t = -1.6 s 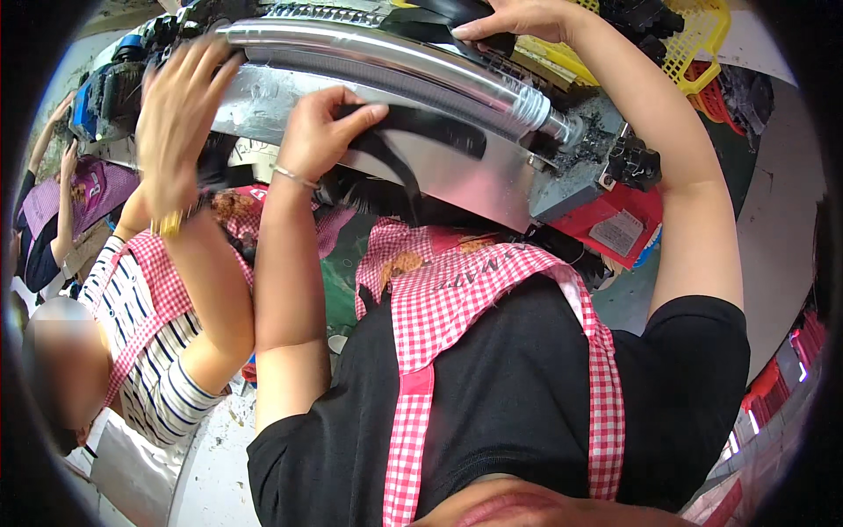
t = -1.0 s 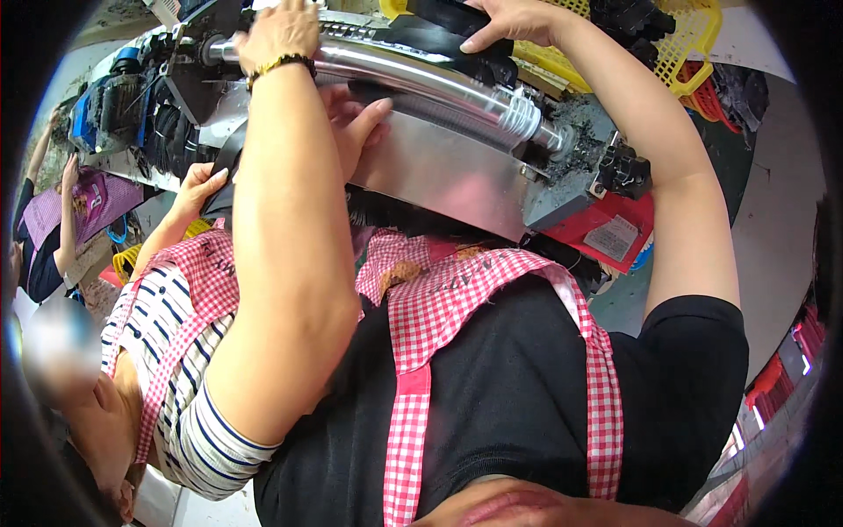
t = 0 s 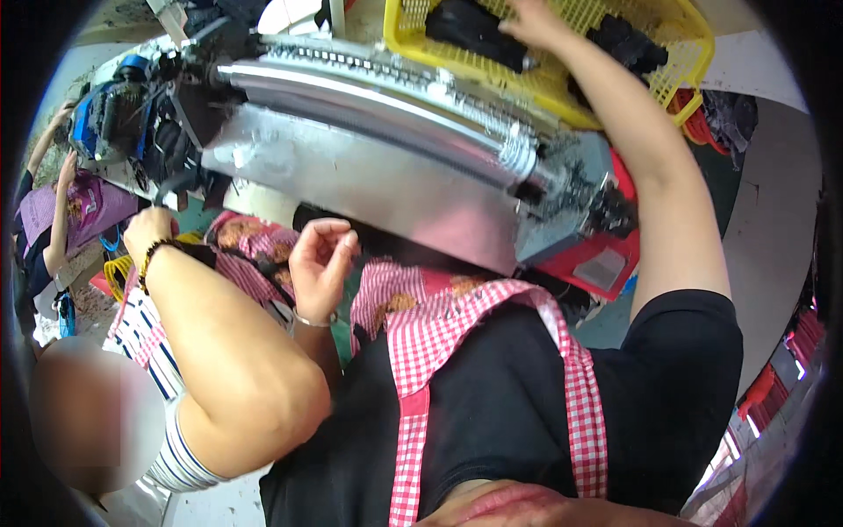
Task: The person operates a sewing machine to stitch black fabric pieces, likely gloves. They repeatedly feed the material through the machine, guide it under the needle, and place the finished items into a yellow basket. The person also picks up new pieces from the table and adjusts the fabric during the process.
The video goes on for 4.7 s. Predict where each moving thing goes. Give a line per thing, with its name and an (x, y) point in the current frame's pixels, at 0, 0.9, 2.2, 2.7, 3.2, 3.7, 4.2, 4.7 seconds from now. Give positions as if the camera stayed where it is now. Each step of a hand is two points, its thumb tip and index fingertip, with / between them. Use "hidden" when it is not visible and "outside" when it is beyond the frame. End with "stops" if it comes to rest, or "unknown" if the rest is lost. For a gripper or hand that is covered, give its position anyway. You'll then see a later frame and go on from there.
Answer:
bunch of black fabric strips: hidden (459, 237) (456, 232) (451, 232) (448, 227) (444, 231) stops
left hand: (351, 235)/(344, 226) (430, 218)/(428, 198) (441, 222)/(441, 198) (441, 211)/(434, 190) (434, 215)/(432, 194) (440, 226)/(438, 215) (435, 219)/(433, 205) (446, 217)/(440, 211)
right hand: (501, 21)/(509, 1) (507, 281)/(509, 263) (477, 220)/(488, 202) (471, 252)/(480, 233) (471, 251)/(473, 236) (470, 249)/(468, 229) (470, 250)/(467, 236) (472, 250)/(467, 241)

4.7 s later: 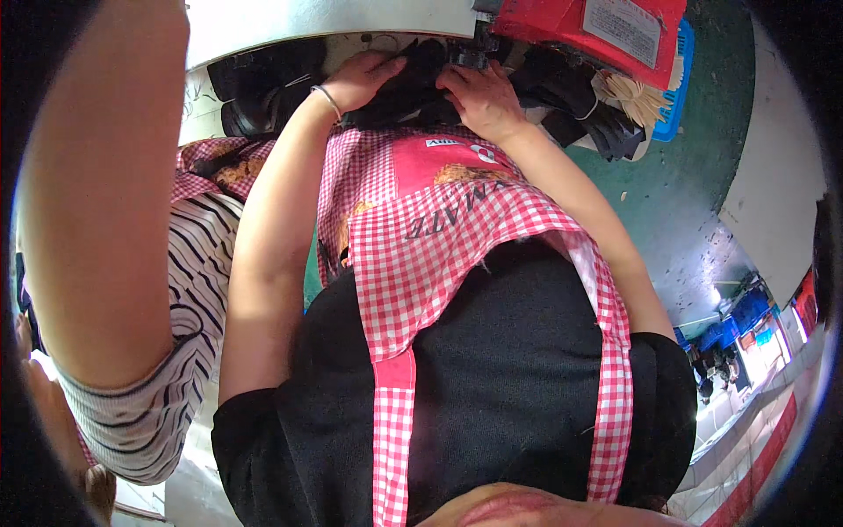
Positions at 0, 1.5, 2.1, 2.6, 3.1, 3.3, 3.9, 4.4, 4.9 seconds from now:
bunch of black fabric strips: (411, 87) (426, 87) (426, 90) (405, 110) (452, 142) (427, 139) (410, 115) (401, 157) (429, 157)
left hand: (404, 63)/(401, 66) (417, 82)/(402, 52) (399, 108)/(380, 43) (373, 98)/(370, 71) (411, 144)/(419, 107) (385, 159)/(390, 108) (386, 124)/(382, 80) (332, 117)/(394, 122) (408, 199)/(413, 161)
right hand: (453, 96)/(442, 85) (465, 108)/(447, 91) (473, 126)/(464, 112) (469, 123)/(462, 103) (433, 112)/(414, 111) (446, 159)/(412, 122) (448, 122)/(432, 104) (472, 172)/(422, 151) (461, 178)/(422, 134)

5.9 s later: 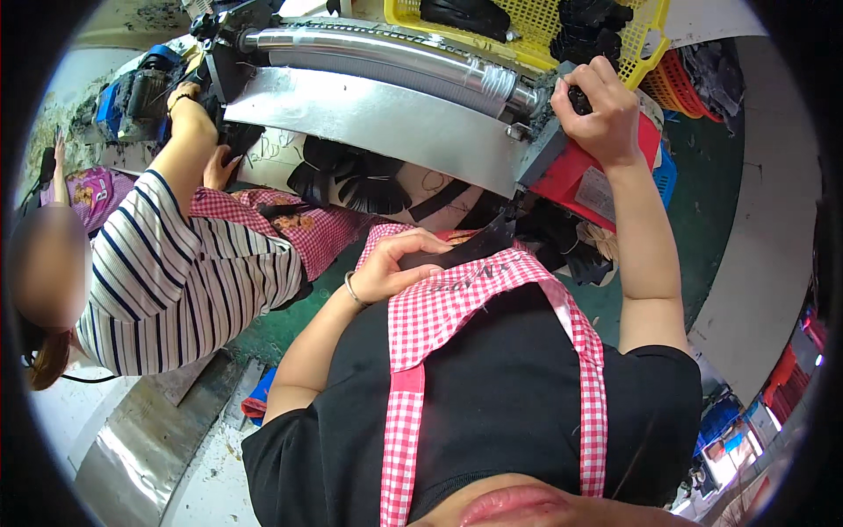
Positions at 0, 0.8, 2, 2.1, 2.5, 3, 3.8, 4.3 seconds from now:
bunch of black fabric strips: (464, 248) (445, 242) (452, 248) (448, 242) (447, 168) (426, 170) (426, 155) (421, 147)
left hand: (438, 275)/(445, 252) (429, 262)/(427, 247) (422, 279)/(426, 256) (420, 275)/(423, 252) (408, 169)/(405, 160) (401, 150)/(396, 149) (396, 138)/(388, 138) (398, 133)/(388, 133)
right hand: (561, 82)/(575, 86) (330, 51)/(364, 21) (454, 46)/(477, 44) (457, 41)/(484, 40) outside (429, 57)/(424, 58) (456, 56)/(457, 62) (466, 62)/(470, 66)

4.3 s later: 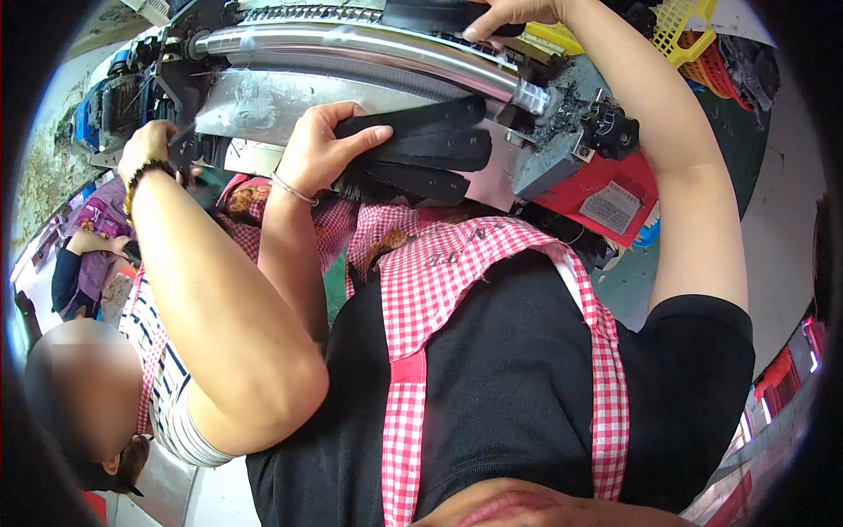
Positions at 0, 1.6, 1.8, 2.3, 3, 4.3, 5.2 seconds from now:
bunch of black fabric strips: (415, 145) (420, 150) (416, 156) (411, 148) (404, 115) (420, 100) outside
left hand: (386, 135)/(375, 130) (354, 182)/(348, 184) (353, 153)/(349, 156) (374, 112)/(371, 117) (352, 109)/(353, 107) (377, 107)/(370, 107) outside
right hand: (464, 36)/(470, 38) (446, 30)/(450, 37) (449, 37)/(452, 38) (461, 41)/(450, 35) (451, 39)/(438, 33) (459, 28)/(443, 17) outside

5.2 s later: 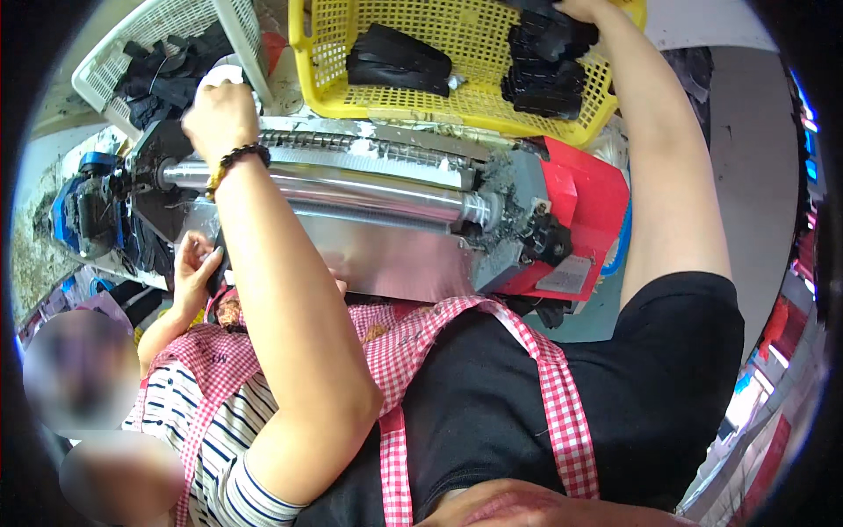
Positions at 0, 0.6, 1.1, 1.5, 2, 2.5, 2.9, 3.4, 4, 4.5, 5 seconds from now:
bunch of black fabric strips: (551, 29) (536, 3) (546, 17) hidden hidden hidden hidden hidden hidden hidden hidden
black fabric strip: hidden hidden (452, 304) (452, 304) (452, 304) (419, 222) (421, 261) (423, 262) (434, 269) (454, 301) (418, 229)
left hand: (235, 99)/(232, 105) (363, 282)/(359, 271) (371, 298)/(367, 289) (571, 251)/(586, 153) (491, 312)/(507, 281) (400, 231)/(392, 215) (414, 269)/(403, 246) (420, 281)/(414, 276) (420, 277)/(429, 280) (433, 311)/(425, 306) (421, 234)/(419, 240)
right hand: outside outside outside (550, 255)/(586, 157) (544, 266)/(545, 251) (482, 249)/(482, 242) (478, 270)/(478, 267) (441, 276)/(437, 282) (463, 255)/(480, 249) (444, 308)/(441, 304) (452, 229)/(475, 221)

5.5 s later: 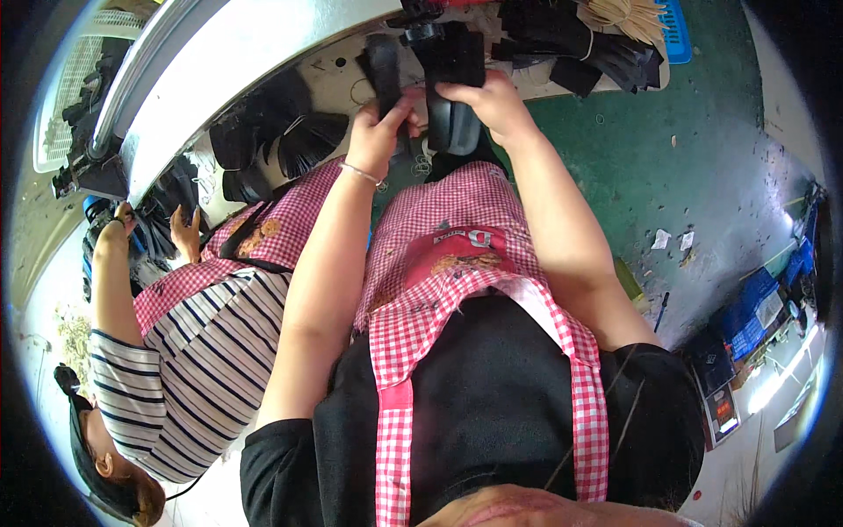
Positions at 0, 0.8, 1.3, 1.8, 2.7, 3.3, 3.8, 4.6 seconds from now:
small stack of black fabric strips: (454, 90) (351, 119) (245, 126) (292, 177) (259, 192) (292, 178) (293, 176) (370, 216)
left hand: (411, 95)/(420, 103) (360, 123)/(387, 113) (210, 134)/(297, 85) (217, 184)/(231, 143) (279, 215)/(299, 200) (321, 207)/(335, 189) (320, 208)/(337, 189) (379, 244)/(379, 192)
right hand: (439, 92)/(438, 83) (424, 104)/(415, 107) (245, 183)/(264, 206) (365, 208)/(366, 185) (440, 114)/(431, 104) (422, 131)/(437, 130) (426, 131)/(439, 131) (355, 262)/(311, 217)

